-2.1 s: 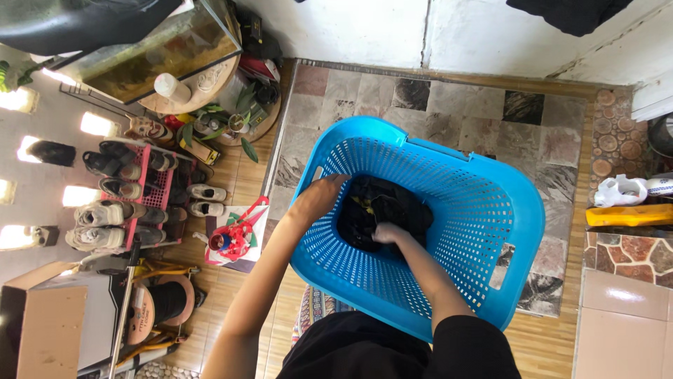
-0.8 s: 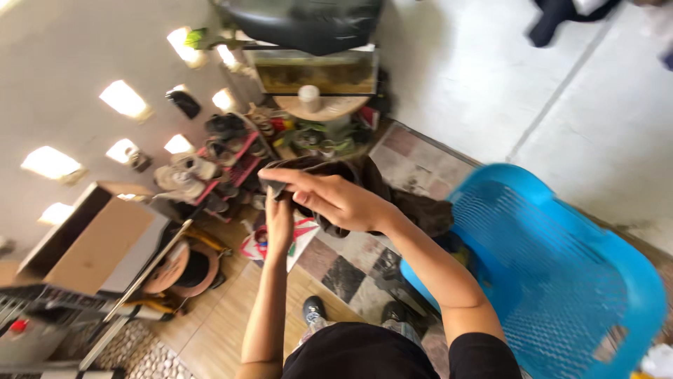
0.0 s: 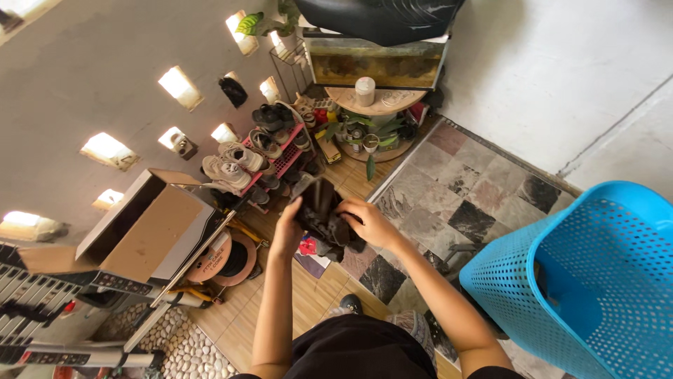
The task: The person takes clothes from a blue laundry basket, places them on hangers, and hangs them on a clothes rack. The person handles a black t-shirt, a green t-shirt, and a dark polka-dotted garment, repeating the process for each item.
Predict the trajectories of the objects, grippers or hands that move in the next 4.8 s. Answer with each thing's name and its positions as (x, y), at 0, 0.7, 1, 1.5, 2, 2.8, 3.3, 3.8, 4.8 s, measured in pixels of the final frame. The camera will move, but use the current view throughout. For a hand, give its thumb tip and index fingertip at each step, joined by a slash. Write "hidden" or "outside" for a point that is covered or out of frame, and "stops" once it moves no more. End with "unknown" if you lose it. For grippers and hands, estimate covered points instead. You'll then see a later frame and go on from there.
dark grey-brown shorts: (324, 219) (369, 222) (370, 240) (346, 207) (334, 208) (326, 219) (345, 223) (358, 190) (423, 185)
left hand: (299, 200)/(312, 193) (380, 236)/(387, 235) (351, 218)/(351, 214) (294, 202)/(307, 210) (335, 220)/(336, 210) (284, 212)/(300, 201) (337, 213)/(348, 202) (310, 178)/(317, 181) (391, 191)/(387, 174)
right hand: (343, 220)/(336, 214) (362, 232)/(358, 225) (365, 231)/(360, 227) (371, 198)/(367, 178) (316, 242)/(313, 224) (394, 214)/(398, 207) (339, 232)/(335, 223) (405, 168)/(412, 162) (447, 147)/(440, 143)

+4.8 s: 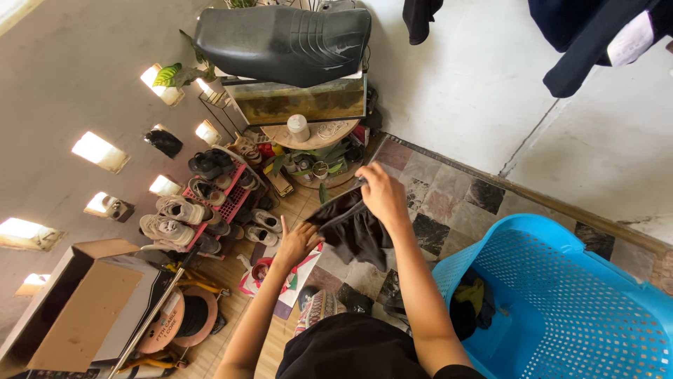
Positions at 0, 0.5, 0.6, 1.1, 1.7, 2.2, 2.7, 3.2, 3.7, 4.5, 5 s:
dark grey-brown shorts: (352, 226) (291, 152) (294, 161) (278, 145) (290, 152) (295, 146) (296, 148) (296, 157) (301, 164) (300, 171) (307, 176)
left hand: (323, 237)/(317, 218) (255, 180)/(256, 171) (263, 202)/(264, 192) (238, 140)/(240, 131) (259, 133)/(257, 122) (258, 132)/(260, 116) (254, 135)/(256, 120) (258, 139)/(260, 124) (260, 145)/(264, 126) (267, 154)/(271, 150) (276, 175)/(276, 164)
right hand: (367, 187)/(360, 183) (366, 159)/(357, 143) (357, 188)/(345, 183) (339, 141)/(327, 120) (330, 142)/(336, 139) (342, 137)/(346, 131) (348, 132)/(353, 126) (343, 145)/(347, 137) (348, 143)/(347, 133) (340, 162)/(337, 164) (337, 174)/(340, 172)

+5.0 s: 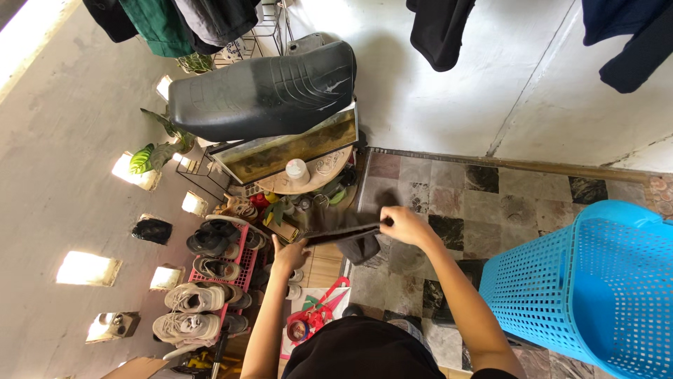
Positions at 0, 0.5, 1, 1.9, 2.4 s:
dark grey-brown shorts: (345, 234) (325, 242) (331, 215) (334, 230) (346, 230)
left hand: (306, 242)/(301, 230) (295, 243)/(297, 228) (301, 236)/(300, 223) (293, 229)/(291, 214) (320, 231)/(312, 225)

